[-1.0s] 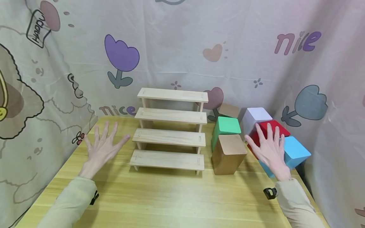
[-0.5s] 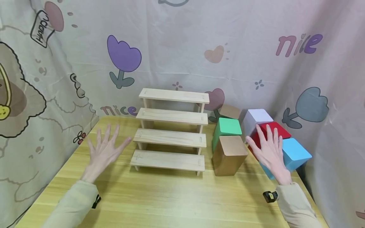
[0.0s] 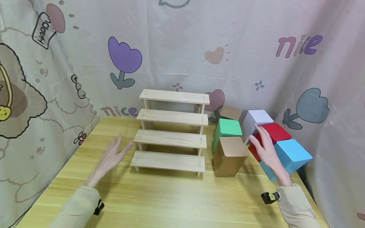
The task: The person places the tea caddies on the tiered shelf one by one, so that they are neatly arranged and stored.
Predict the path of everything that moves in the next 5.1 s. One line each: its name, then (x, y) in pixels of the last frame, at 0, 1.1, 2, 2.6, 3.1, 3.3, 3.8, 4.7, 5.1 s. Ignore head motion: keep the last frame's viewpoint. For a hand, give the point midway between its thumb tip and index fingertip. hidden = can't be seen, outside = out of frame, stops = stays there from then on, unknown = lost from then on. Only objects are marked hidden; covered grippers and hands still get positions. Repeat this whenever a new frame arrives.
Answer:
gold tea caddy: (230, 156) (230, 156) (230, 156) (230, 156) (232, 157) (232, 156) (231, 157) (233, 151) (236, 147)
left hand: (120, 139) (126, 154) (130, 162) stops
right hand: (251, 132) (243, 145) (239, 151) (238, 152) (240, 153) (240, 153) (240, 153) (244, 147) (245, 141)

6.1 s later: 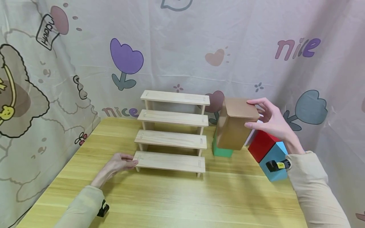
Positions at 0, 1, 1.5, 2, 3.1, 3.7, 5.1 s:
gold tea caddy: (236, 124) (214, 90) (201, 82) (187, 79) (169, 76) (166, 78) (164, 77)
right hand: (246, 112) (220, 75) (205, 65) (190, 63) (172, 60) (167, 62) (167, 65)

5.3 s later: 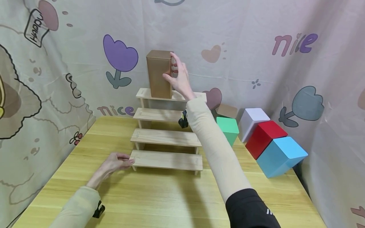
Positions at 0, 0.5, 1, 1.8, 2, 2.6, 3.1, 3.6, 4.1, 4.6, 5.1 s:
green tea caddy: (228, 131) (228, 131) (228, 131) (228, 131) (228, 131) (228, 131) (228, 131) (228, 131) (220, 139) stops
right hand: (162, 62) (163, 63) (168, 63) (194, 89) (203, 98) (221, 114) (228, 125) (230, 129) (229, 130) (229, 132) (229, 135)

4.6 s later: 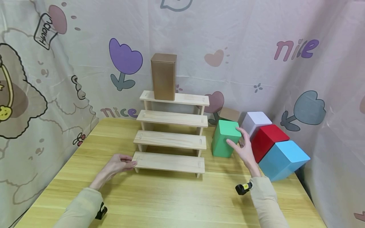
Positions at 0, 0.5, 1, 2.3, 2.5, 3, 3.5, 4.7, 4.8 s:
green tea caddy: (226, 139) (226, 140) (226, 141) (226, 141) (225, 141) (226, 139) (226, 135) (230, 122) (231, 121)
right hand: (231, 134) (231, 138) (231, 139) (231, 139) (231, 139) (232, 138) (232, 134) (237, 121) (237, 119)

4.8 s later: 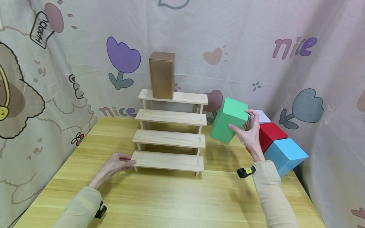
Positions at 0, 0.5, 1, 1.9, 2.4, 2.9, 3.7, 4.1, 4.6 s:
green tea caddy: (229, 120) (230, 110) (229, 103) (224, 90) (218, 84) (209, 80) (196, 80) (193, 80) (192, 79)
right hand: (236, 118) (237, 106) (237, 98) (229, 80) (223, 72) (212, 69) (199, 68) (195, 68) (194, 66)

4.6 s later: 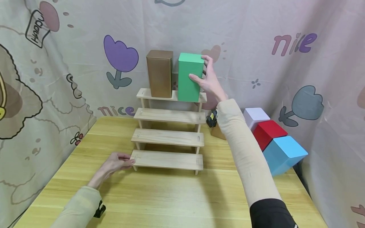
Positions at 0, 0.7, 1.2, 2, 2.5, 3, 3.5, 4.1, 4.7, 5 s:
right hand: (192, 64) (192, 62) (192, 62) (192, 62) (192, 62) (192, 62) (200, 67) (218, 86) (250, 114) (272, 125)

